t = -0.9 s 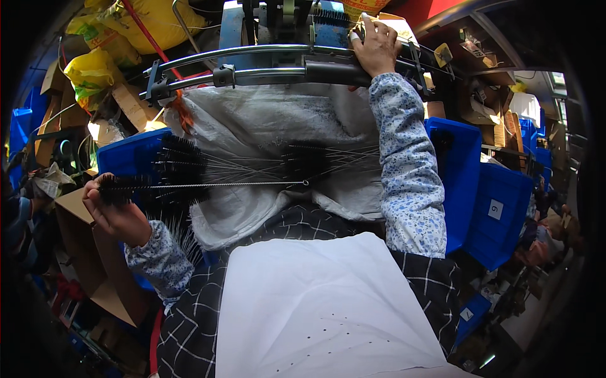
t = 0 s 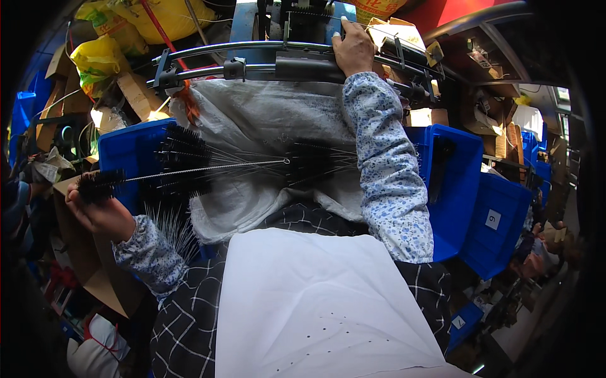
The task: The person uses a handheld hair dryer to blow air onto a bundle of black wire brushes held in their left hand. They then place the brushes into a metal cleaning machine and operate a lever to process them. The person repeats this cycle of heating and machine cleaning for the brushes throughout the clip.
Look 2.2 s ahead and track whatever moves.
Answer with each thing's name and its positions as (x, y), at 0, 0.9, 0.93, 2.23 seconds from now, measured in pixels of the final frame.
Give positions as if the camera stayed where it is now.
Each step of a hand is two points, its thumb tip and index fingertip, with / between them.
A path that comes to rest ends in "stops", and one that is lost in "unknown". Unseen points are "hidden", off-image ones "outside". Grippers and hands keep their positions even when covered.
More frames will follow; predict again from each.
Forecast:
black bristle brush with twisted wire handle: (131, 180) (172, 140) (180, 135) (190, 156)
black bristle brush with twisted wire handle: (320, 16) (353, 19) (355, 19) (346, 27)
sliding metal machine carriage: (311, 66) (355, 68) (356, 67) (341, 71)
left hand: (83, 193)/(72, 189) (103, 151)/(109, 144) (108, 145)/(114, 138) (138, 151)/(144, 149)
right hand: (337, 33)/(345, 18) (384, 25)/(388, 22) (384, 26)/(388, 23) (350, 32)/(351, 23)

